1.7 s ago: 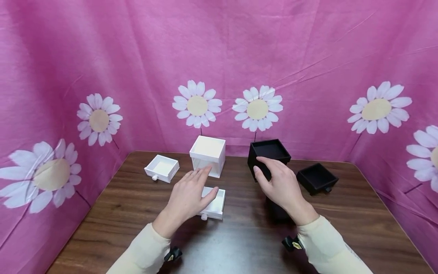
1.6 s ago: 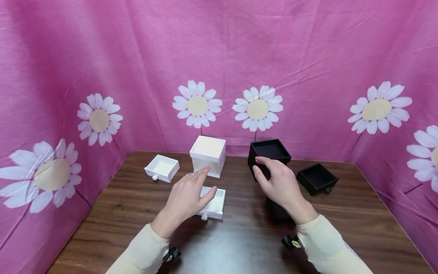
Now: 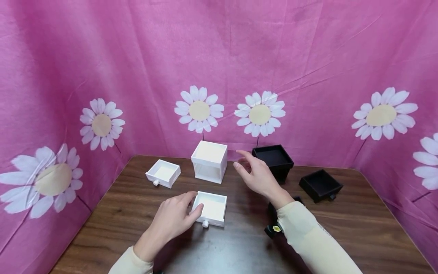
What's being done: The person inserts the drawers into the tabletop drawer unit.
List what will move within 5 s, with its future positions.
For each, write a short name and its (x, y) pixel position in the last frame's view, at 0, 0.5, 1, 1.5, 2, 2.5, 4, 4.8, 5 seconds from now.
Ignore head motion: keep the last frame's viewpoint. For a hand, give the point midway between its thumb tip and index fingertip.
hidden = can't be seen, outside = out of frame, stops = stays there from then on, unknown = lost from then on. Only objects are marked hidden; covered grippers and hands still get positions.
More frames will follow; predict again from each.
left hand: (202, 202) (200, 211) (201, 219) (203, 229) (207, 231) (208, 232) (205, 225) stops
right hand: (239, 159) (234, 155) (229, 153) (226, 153) stops

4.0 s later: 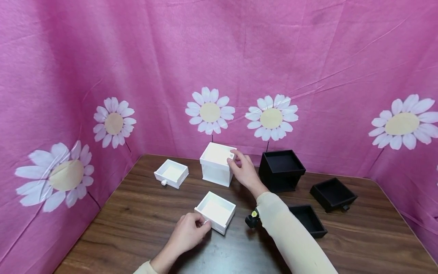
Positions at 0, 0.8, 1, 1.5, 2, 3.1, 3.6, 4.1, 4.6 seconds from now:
small white drawer with knob: (216, 212) (216, 212) (216, 212) (216, 212) (215, 210) (210, 195) (208, 189) (210, 186) (211, 185)
left hand: (212, 228) (213, 229) (214, 229) (211, 228) (212, 227) (209, 210) (209, 204) (211, 201) (212, 199)

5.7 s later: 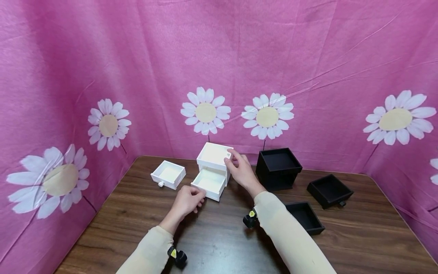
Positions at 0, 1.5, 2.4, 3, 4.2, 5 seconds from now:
left hand: (208, 199) (213, 189) (214, 185) (215, 184) (210, 186) (203, 193)

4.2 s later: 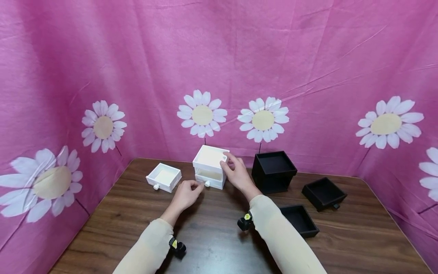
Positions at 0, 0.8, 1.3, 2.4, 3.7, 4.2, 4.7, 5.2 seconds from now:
left hand: (206, 189) (199, 195) (189, 195) (166, 196) (159, 191) (160, 192) (162, 194) (163, 194)

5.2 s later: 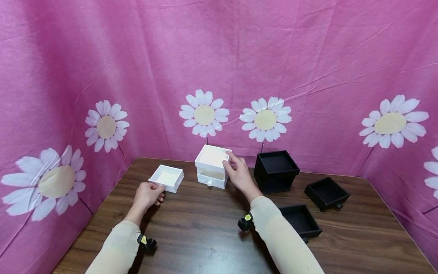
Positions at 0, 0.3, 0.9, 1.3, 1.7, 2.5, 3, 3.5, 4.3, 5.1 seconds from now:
small white drawer with knob: (166, 178) (166, 178) (166, 179) (165, 179) (168, 180) (177, 182) (181, 185) (187, 185) (196, 184) (205, 184)
left hand: (165, 194) (165, 192) (165, 190) (165, 191) (167, 192) (176, 195) (182, 198) (186, 198) (196, 198) (206, 198)

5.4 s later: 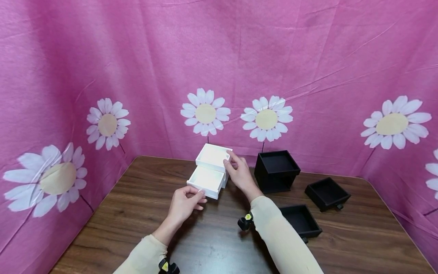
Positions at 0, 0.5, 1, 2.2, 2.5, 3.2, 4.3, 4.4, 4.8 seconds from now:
small white drawer with knob: (206, 181) (210, 181) (207, 180) (208, 178) (208, 177) (209, 175) (211, 172) stops
left hand: (207, 195) (210, 194) (209, 194) (210, 193) (210, 191) (211, 187) (214, 179) stops

